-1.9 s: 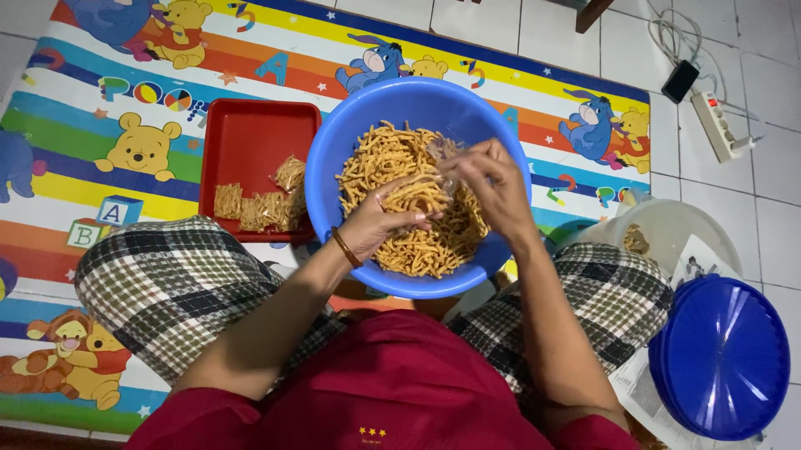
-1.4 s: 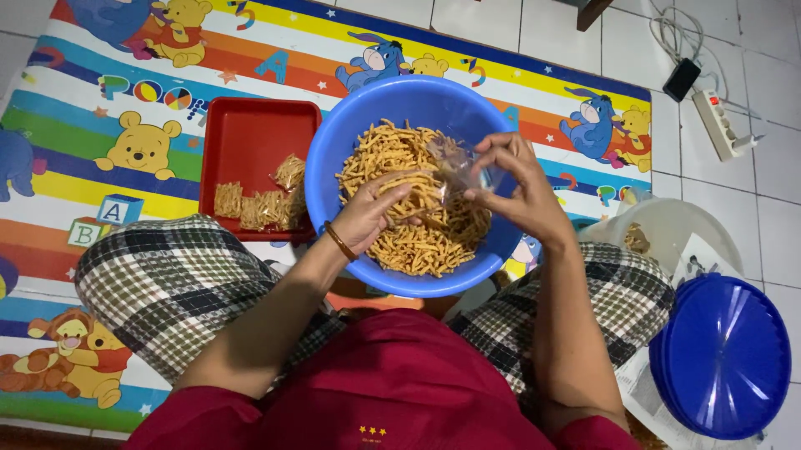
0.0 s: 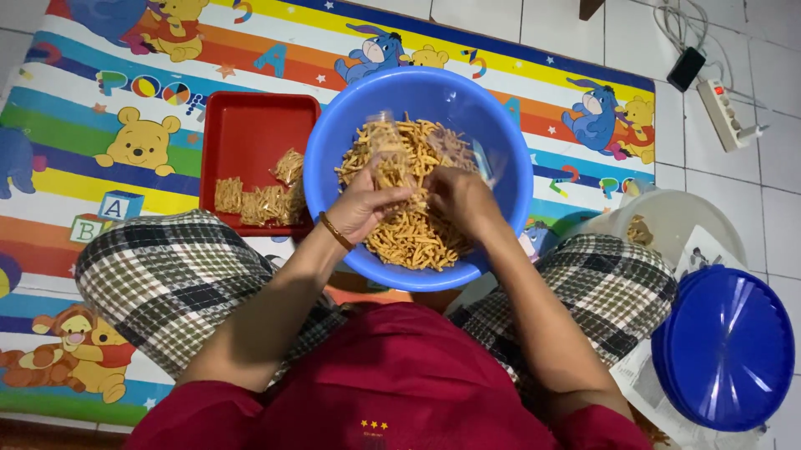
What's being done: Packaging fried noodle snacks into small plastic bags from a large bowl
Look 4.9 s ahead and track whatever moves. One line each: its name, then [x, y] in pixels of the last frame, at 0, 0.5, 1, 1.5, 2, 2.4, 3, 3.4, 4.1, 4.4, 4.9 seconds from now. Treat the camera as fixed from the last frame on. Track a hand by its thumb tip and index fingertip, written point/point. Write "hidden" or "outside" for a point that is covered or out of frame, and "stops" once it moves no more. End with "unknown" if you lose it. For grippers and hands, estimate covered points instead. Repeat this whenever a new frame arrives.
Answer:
small clear plastic bag of noodle snacks: [393, 169] [421, 189] [418, 209] [417, 211] [395, 174] [400, 181] [416, 205] [414, 204] stops
fried noodle stick: hidden [476, 150] [439, 181] hidden hidden hidden hidden hidden hidden hidden hidden
fried noodle stick: hidden hidden hidden hidden hidden hidden [440, 183] [438, 189] [439, 189] [432, 208] hidden
left hand: [406, 196]/[399, 156] [430, 218]/[429, 184] [427, 208]/[436, 194] [423, 234]/[429, 191] [410, 185]/[406, 164] [415, 198]/[413, 176] [426, 217]/[427, 202] [422, 217]/[424, 201] [423, 223]/[426, 201] [422, 213]/[426, 194] [427, 208]/[429, 199]
right hand: [434, 199]/[430, 189] [495, 138]/[506, 126] [446, 185]/[449, 171] [438, 187]/[434, 184] [457, 193]/[459, 184] [447, 193]/[449, 189] [439, 166]/[441, 146] [438, 170]/[443, 148] [441, 162]/[446, 147] [437, 184]/[438, 173] [443, 195]/[442, 187]

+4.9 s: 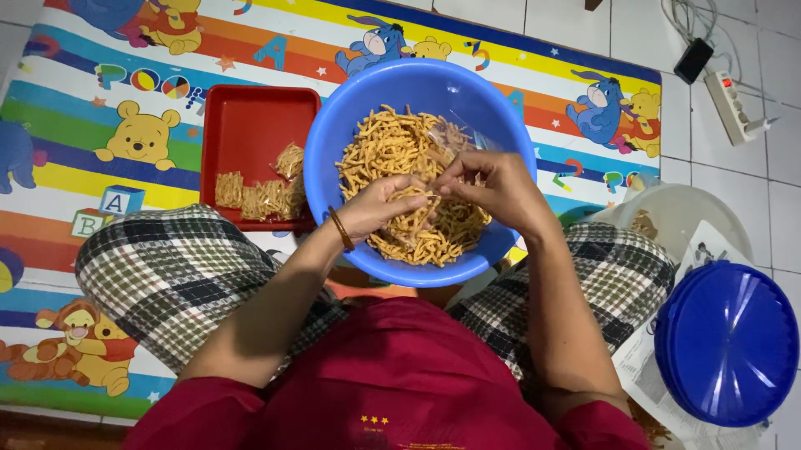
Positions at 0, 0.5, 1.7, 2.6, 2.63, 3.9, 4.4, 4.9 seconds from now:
small clear plastic bag of noodle snacks: [414, 209] [411, 210] [422, 210] [418, 210] [418, 210] [422, 204] [424, 187] [426, 187]
fried noodle stick: hidden hidden [456, 157] [421, 188] [421, 188] hidden hidden hidden
left hand: [428, 206]/[430, 197] [422, 217]/[425, 194] [416, 186]/[435, 194] [416, 166]/[425, 174] [416, 167]/[425, 174] [426, 224]/[430, 186] [418, 192]/[420, 163] [413, 181]/[420, 159]
right hand: [444, 193]/[444, 185] [444, 204]/[439, 201] [469, 158]/[472, 146] [445, 186]/[433, 164] [443, 187]/[432, 162] [443, 172]/[450, 150] [453, 156]/[472, 143] [456, 161]/[471, 153]

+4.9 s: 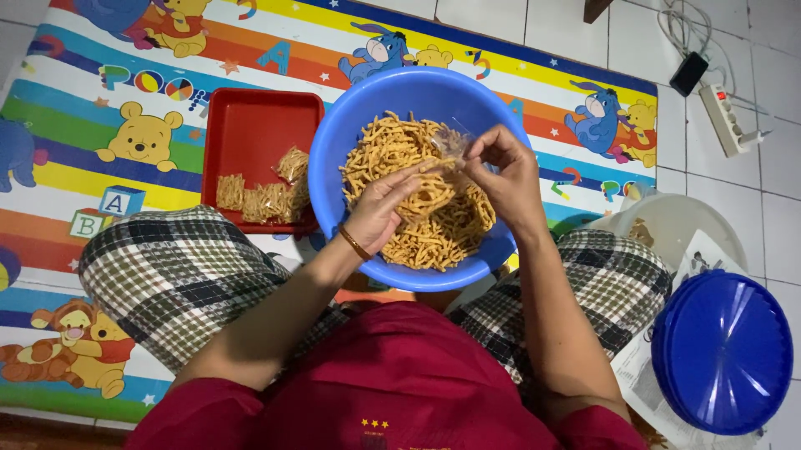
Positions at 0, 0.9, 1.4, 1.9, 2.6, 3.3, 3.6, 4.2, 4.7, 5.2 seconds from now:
small clear plastic bag of noodle snacks: [428, 190] [421, 187] [409, 157] [405, 153] [407, 156] [397, 152] [400, 156] [420, 179] stops
fried noodle stick: hidden hidden hidden hidden [492, 159] [467, 168] [476, 177] [452, 159] [444, 168] hidden
left hand: [415, 184]/[422, 162] [387, 150]/[431, 187] [384, 154]/[391, 130] [373, 146]/[387, 138] [398, 174]/[389, 137] [393, 170]/[383, 134] [396, 178]/[386, 141] [419, 195]/[413, 158] stops
right hand: [458, 164]/[473, 157] [453, 170]/[458, 142] [467, 175]/[470, 157] [426, 201]/[420, 180] [498, 159]/[503, 148] [485, 168]/[486, 149] [490, 170]/[491, 152] [481, 161]/[493, 146] [469, 164]/[483, 150] [444, 172]/[467, 145]

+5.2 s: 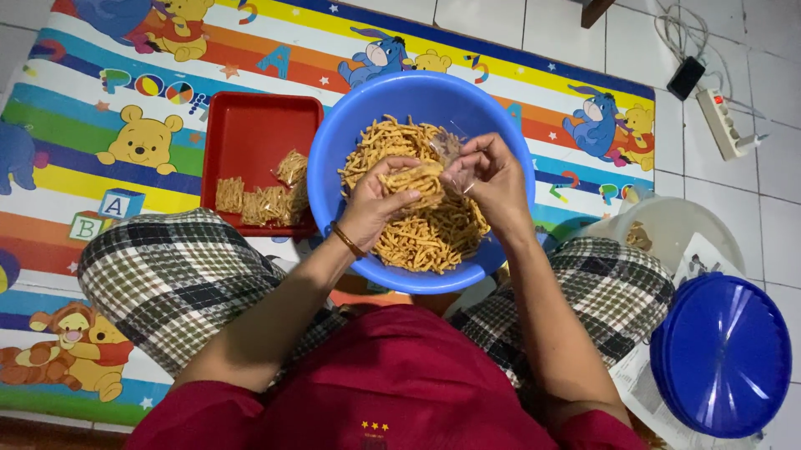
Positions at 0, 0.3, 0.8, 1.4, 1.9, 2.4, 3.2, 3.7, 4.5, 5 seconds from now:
small clear plastic bag of noodle snacks: [419, 184] [408, 173] [395, 160] [414, 170] [394, 160] [396, 153] [415, 168] [421, 185] stops
fried noodle stick: hidden hidden hidden hidden hidden hidden [488, 135] [439, 169] hidden hidden
left hand: [422, 197]/[416, 168] [401, 176]/[399, 154] [391, 162]/[386, 141] [406, 177]/[404, 152] [387, 162]/[384, 142] [385, 160]/[378, 129] [408, 187]/[401, 148] [423, 201]/[419, 162] [412, 187]/[410, 160] [424, 202]/[416, 157]
right hand: [443, 178]/[465, 151] [461, 161]/[465, 138] [416, 242]/[418, 232] [491, 174]/[476, 155] [472, 185]/[467, 175] [415, 201]/[412, 195] [497, 145]/[505, 135] [444, 181]/[448, 162] [438, 179]/[448, 145] [431, 170]/[445, 129]

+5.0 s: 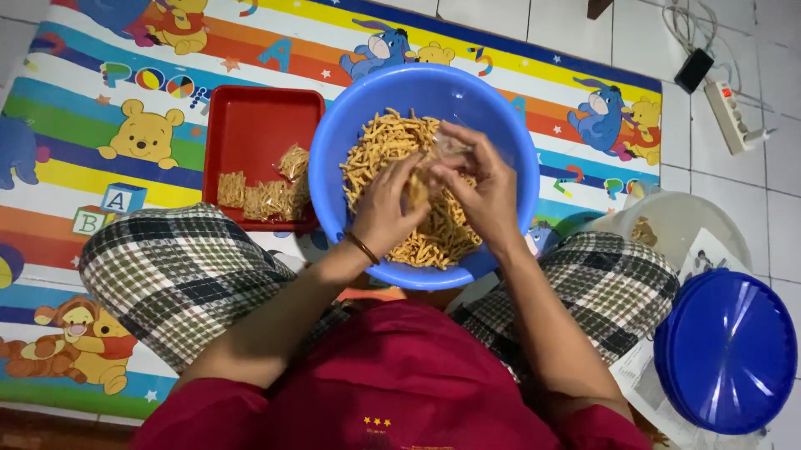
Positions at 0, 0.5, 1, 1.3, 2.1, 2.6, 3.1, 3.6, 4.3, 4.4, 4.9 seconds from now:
small clear plastic bag of noodle snacks: [421, 181] [397, 175] [407, 173] [420, 190] [360, 144] [382, 159] [419, 198] [424, 213] [387, 147] [381, 145] [363, 132]
curved fried noodle stick: hidden hidden [452, 161] [472, 135] hidden hidden hidden hidden hidden hidden hidden
curved fried noodle stick: hidden hidden hidden hidden hidden [436, 176] [465, 152] [453, 171] [458, 165] [449, 186] hidden
left hand: [426, 199]/[419, 153] [408, 169]/[411, 146] [425, 199]/[422, 170] [427, 210]/[428, 178] [375, 145]/[368, 123] [355, 127]/[389, 136] [403, 156]/[429, 176] [422, 166]/[433, 182] [391, 165]/[388, 137] [388, 159]/[384, 135] [368, 138]/[364, 124]
right hand: [435, 167]/[449, 125] [431, 201]/[435, 195] [462, 178]/[461, 171] [490, 155]/[491, 145] [428, 201]/[429, 195] [449, 184]/[450, 176] [479, 150]/[488, 141] [468, 163]/[474, 156] [476, 166]/[477, 159] [462, 183]/[466, 178] [376, 211]/[378, 201]

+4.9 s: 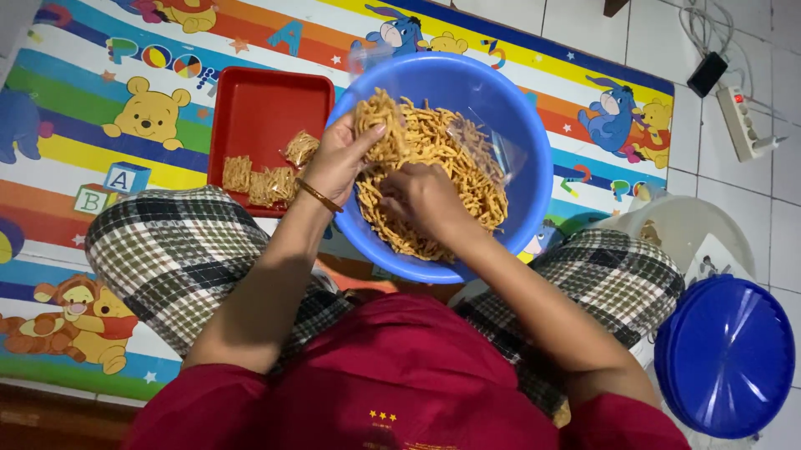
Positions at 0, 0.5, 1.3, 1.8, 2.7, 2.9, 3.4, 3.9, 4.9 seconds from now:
small clear plastic bag of noodle snacks: [378, 121] [398, 139] [447, 186] [447, 196] [406, 147] [401, 142] [433, 177] [440, 199] [439, 199]
fried noodle stick: hidden hidden hidden hidden hidden hidden [509, 143] [468, 167] hidden
left hand: [383, 127]/[379, 113] [399, 140]/[395, 126] [443, 212]/[449, 178] [449, 216]/[453, 180] [410, 150]/[410, 138] [402, 145]/[403, 137] [412, 144]/[439, 155] [447, 197]/[452, 188] [446, 211]/[453, 182]
right hand: [387, 203]/[389, 192] [446, 191]/[441, 187] [483, 162]/[481, 153] [457, 174]/[463, 167] [468, 174]/[468, 171] [443, 206]/[448, 197] [517, 122]/[530, 107] [474, 151]/[487, 130] [467, 170]/[460, 186]

